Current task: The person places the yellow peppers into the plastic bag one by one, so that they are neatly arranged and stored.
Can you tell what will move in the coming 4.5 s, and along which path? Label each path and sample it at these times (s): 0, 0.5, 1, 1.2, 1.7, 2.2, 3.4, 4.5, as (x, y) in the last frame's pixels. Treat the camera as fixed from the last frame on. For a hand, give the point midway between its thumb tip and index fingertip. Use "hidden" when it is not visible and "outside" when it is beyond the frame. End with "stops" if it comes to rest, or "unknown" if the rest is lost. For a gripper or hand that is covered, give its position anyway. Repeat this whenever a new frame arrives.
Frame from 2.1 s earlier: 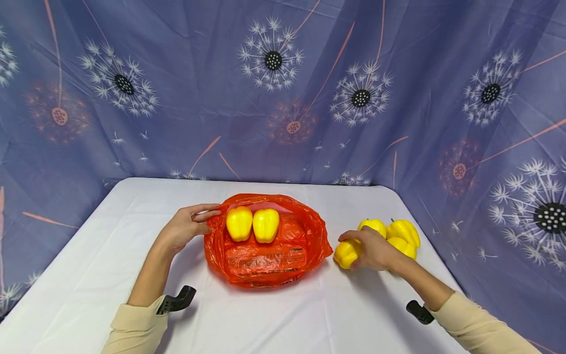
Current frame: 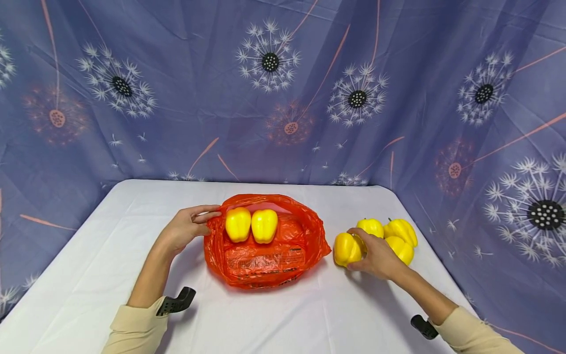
yellow bell pepper: (348, 250) (347, 249) (353, 233) (352, 223) (330, 207) (304, 206) (290, 228) (288, 229)
right hand: (350, 252) (351, 252) (357, 236) (356, 225) (332, 210) (305, 207) (290, 230) (288, 231)

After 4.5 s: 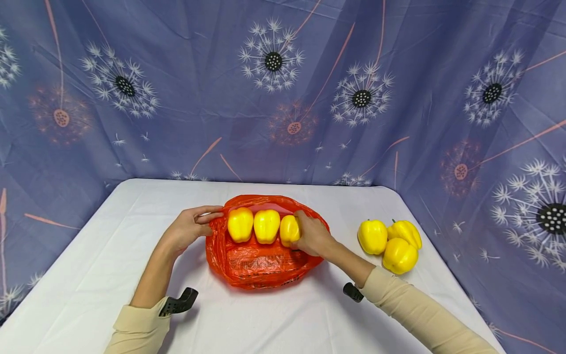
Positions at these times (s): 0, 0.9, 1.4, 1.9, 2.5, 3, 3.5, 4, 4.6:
right hand: (291, 232) (290, 228) (291, 226) (289, 225) (289, 225) (289, 224) (292, 217) (313, 209) (356, 215)

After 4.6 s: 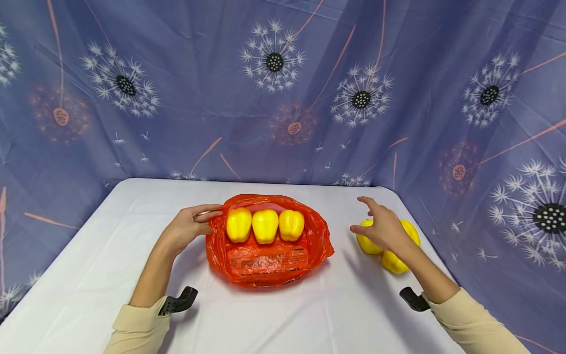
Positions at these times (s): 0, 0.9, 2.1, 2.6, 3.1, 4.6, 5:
yellow bell pepper: (395, 259) (395, 259) (397, 255) (399, 252) (398, 237) (334, 212) (316, 215)
right hand: (356, 214) (392, 238) (398, 253) (399, 249) (395, 234) (331, 212) (312, 215)

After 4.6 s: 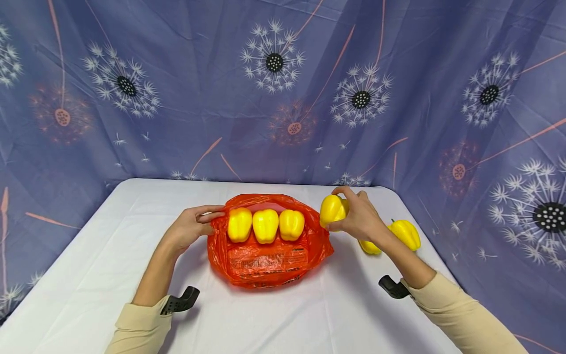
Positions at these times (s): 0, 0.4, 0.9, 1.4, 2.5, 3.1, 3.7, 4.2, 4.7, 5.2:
yellow bell pepper: (333, 211) (315, 215) (292, 218) (270, 229) (244, 250) stops
right hand: (331, 212) (312, 215) (288, 218) (265, 229) (238, 252) (237, 253) (235, 255) (235, 256) (241, 251) (276, 238)

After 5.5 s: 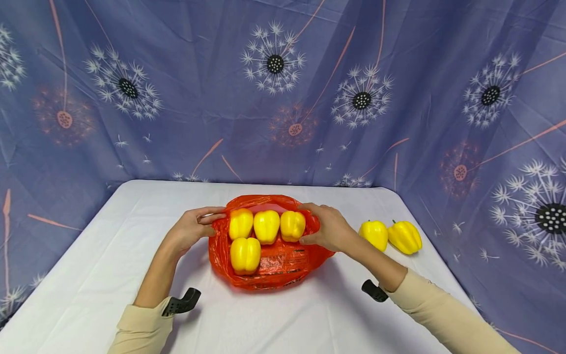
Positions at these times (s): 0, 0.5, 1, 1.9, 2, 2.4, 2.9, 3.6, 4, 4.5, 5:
yellow bell pepper: (374, 236) (374, 236) (374, 236) (373, 239) (372, 239) (372, 239) (372, 237) (373, 236) (370, 225) (354, 216) (335, 213)
right hand: (300, 226) (334, 216) (360, 223) (373, 237) (374, 238) (373, 239) (372, 239) (372, 236) (368, 225) (353, 216) (334, 212)

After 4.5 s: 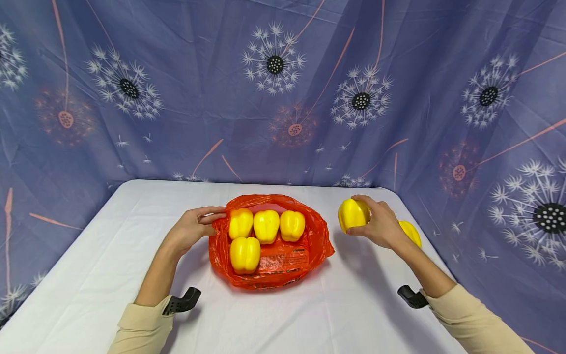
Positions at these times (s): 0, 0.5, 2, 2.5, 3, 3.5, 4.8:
yellow bell pepper: (353, 215) (334, 211) (281, 244) (278, 251) stops
right hand: (353, 215) (333, 211) (276, 247) (273, 254) stops

